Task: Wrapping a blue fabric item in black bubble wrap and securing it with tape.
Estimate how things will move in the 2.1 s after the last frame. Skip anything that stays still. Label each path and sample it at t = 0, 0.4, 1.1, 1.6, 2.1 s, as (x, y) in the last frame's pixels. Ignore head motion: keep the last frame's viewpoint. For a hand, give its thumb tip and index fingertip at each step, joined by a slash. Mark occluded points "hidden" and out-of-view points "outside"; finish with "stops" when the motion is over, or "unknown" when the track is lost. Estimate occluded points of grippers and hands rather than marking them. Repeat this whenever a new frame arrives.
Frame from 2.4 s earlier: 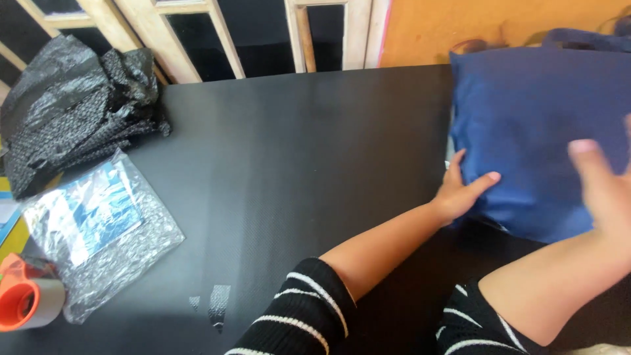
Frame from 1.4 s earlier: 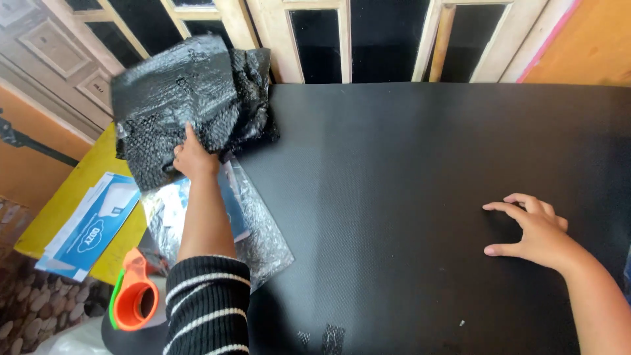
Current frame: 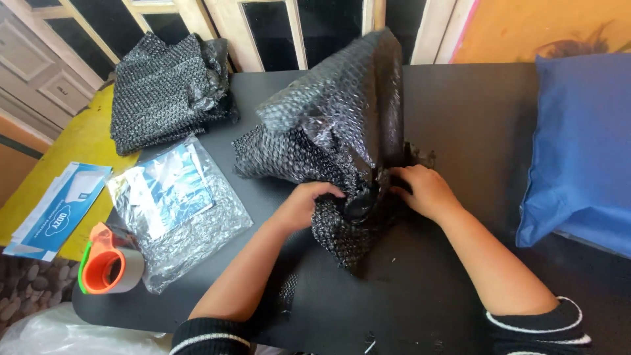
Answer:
black bubble wrap sheet: (335, 143) (358, 142) (336, 155) (361, 156) (328, 145)
left hand: (331, 209)/(344, 196) (235, 174)/(241, 172) (231, 156)/(181, 160) (282, 161)/(226, 150) (130, 195)/(104, 193)
right hand: (394, 189)/(390, 169) (491, 166)/(488, 154) (409, 183)/(422, 136) (464, 131)/(450, 135) (491, 144)/(549, 129)

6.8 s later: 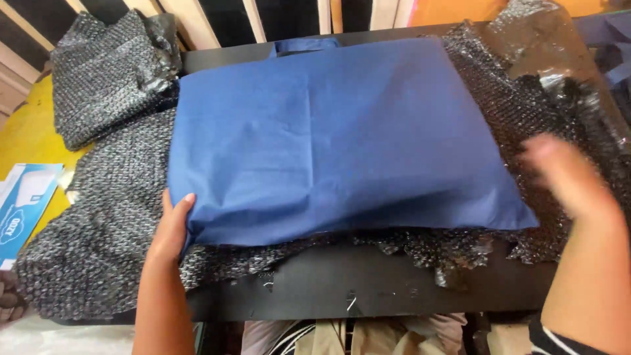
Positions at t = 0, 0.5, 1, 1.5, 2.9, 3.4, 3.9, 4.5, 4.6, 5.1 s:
blue fabric bag: (330, 143) (365, 128) (378, 122) (371, 124) (399, 98) stops
black bubble wrap sheet: (330, 245) (330, 245) (166, 218) (147, 221) (268, 199) (267, 171) (262, 164) (262, 161) (264, 160) (270, 167)
left hand: (190, 196)/(177, 184) (230, 201)/(218, 182) (113, 285)/(52, 297) (28, 277)/(25, 249) (196, 98)/(187, 101) (222, 21)/(212, 6) (197, 65)/(209, 84) (153, 12)/(147, 10) (181, 27)/(162, 24) (258, 175)/(214, 126)
right hand: (541, 153)/(527, 145) (519, 138)/(528, 156) (531, 132)/(552, 142) (531, 138)/(538, 142) (313, 204)/(315, 184) (317, 208)/(316, 190) (317, 210)/(314, 189) (331, 215)/(317, 192) (332, 217)/(318, 192) (541, 89)/(530, 67)

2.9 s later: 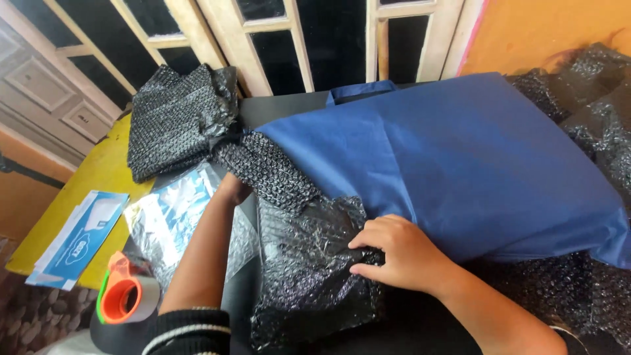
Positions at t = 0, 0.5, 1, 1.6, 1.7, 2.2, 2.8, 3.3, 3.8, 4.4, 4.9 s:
black bubble wrap sheet: (306, 251) (307, 224) (302, 213) (303, 212) (304, 212) (311, 222) (277, 213) (562, 222) (596, 221) (400, 182) (391, 193)
left hand: (247, 149)/(239, 149) (277, 84)/(270, 69) (252, 117)/(260, 133) (220, 75)/(215, 72) (242, 88)/(226, 84) (299, 234)/(262, 182) (255, 241)/(242, 195) (252, 247)/(241, 187) (294, 248)/(290, 190) (295, 177)/(304, 181) (286, 197)/(282, 161)
right hand: (353, 271)/(355, 250) (357, 276)/(357, 257) (356, 279)/(354, 255) (371, 285)/(358, 259) (372, 288)/(358, 259) (622, 169)/(606, 144) (554, 211)/(548, 198) outside unknown

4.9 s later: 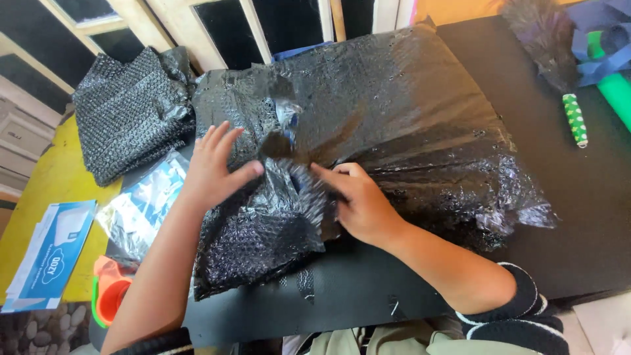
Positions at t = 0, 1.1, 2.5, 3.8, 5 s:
blue fabric bag: (299, 52) (299, 52) (299, 52) (299, 52) (372, 33)
black bubble wrap sheet: (360, 148) (354, 162) (357, 147) (354, 140) (430, 141)
left hand: (262, 168)/(250, 134) (288, 176)/(295, 156) (268, 195)/(270, 150) (291, 194)/(276, 142) (371, 152)/(364, 109)
right hand: (337, 200)/(313, 186) (418, 243)/(398, 198) (341, 137)/(331, 119) (286, 200)/(276, 159) (562, 120)/(572, 87)

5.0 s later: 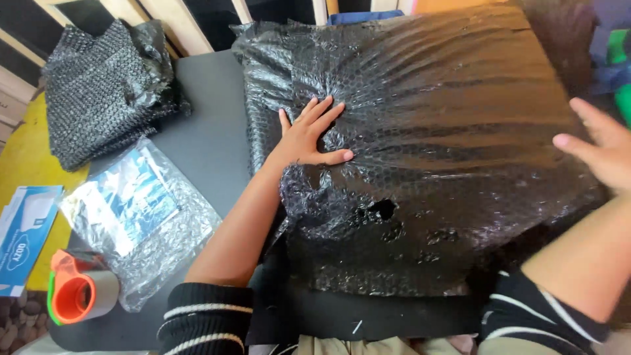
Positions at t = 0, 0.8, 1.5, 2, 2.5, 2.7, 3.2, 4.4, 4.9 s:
blue fabric bag: (365, 17) (344, 18) stops
black bubble wrap sheet: (414, 148) (417, 152) (403, 140) (400, 142) (405, 142) (405, 143) (400, 133) (401, 139) (400, 139)
left hand: (346, 157)/(344, 107) (343, 164)/(338, 111) (343, 167)/(330, 108) (283, 126)/(275, 86) (306, 170)/(300, 129) (300, 171)/(307, 134) (293, 179)/(311, 155) (307, 160)/(305, 132) (306, 159)/(304, 133)
right hand: (564, 137)/(581, 99) (363, 190)/(360, 143) (339, 149)/(336, 123) (337, 153)/(335, 132) (338, 152)/(335, 130) (343, 142)/(339, 129) (314, 145)/(312, 133) (319, 154)/(311, 127) (320, 153)/(313, 130)

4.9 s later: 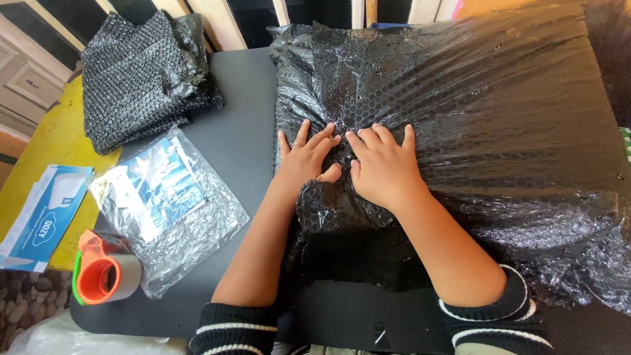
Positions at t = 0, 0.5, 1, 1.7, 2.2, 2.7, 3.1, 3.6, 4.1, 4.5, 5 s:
black bubble wrap sheet: (439, 153) (441, 153) (441, 154) (440, 154) (441, 154) (441, 157) (449, 157) (448, 160) (458, 162) (453, 157) (452, 159)
left hand: (337, 165)/(337, 138) (336, 165)/(336, 138) (335, 165)/(336, 139) (333, 164)/(336, 140) (339, 166)/(338, 133) (244, 127)/(272, 125) (342, 173)/(345, 139) (277, 196)/(282, 187) (350, 289)/(359, 262) (340, 159)/(334, 112) (326, 141)/(330, 111)
right hand: (356, 161)/(350, 136) (357, 161)/(350, 137) (357, 161)/(350, 138) (356, 162)/(350, 136) (362, 151)/(358, 138) (373, 147)/(363, 133) (373, 156)/(363, 135) (367, 154)/(361, 133) (376, 155)/(362, 130) (378, 160)/(363, 132) (366, 160)/(353, 132)

